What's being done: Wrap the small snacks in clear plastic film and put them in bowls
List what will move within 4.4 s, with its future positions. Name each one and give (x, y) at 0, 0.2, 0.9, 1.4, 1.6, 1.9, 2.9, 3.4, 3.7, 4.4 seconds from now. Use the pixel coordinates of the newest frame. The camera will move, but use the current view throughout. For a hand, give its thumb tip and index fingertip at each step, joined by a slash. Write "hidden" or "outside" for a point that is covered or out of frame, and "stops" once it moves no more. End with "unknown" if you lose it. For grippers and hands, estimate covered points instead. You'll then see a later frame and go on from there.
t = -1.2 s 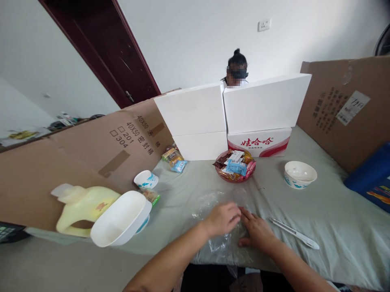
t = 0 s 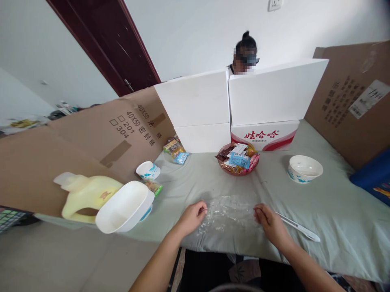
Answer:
clear plastic film sheet: (230, 219) (229, 212) (227, 214) (226, 213) (225, 213) (222, 214) (229, 210) (227, 209) (227, 211) (231, 212)
left hand: (205, 212)/(206, 214) (205, 206)/(206, 208) (239, 232)/(239, 211) (237, 236)/(234, 205) (219, 224)/(217, 201) (199, 213)/(197, 200) (199, 205)/(202, 203) (219, 211)/(222, 205) (217, 215)/(214, 198) (265, 252)/(259, 226)
right hand: (257, 208)/(253, 211) (253, 199)/(250, 200) (255, 202)/(253, 196) (237, 215)/(233, 203) (235, 220)/(234, 202) (236, 224)/(235, 203) (256, 206)/(255, 208) (244, 213)/(240, 205) (242, 224)/(239, 206) (259, 223)/(251, 216)

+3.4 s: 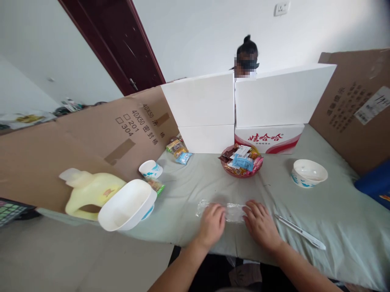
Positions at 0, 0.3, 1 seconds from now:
left hand: (221, 213)/(225, 207) (219, 218)/(216, 200) (268, 257)/(262, 231)
right hand: (246, 216)/(242, 208) (244, 228)/(241, 209) (262, 227)/(254, 219)

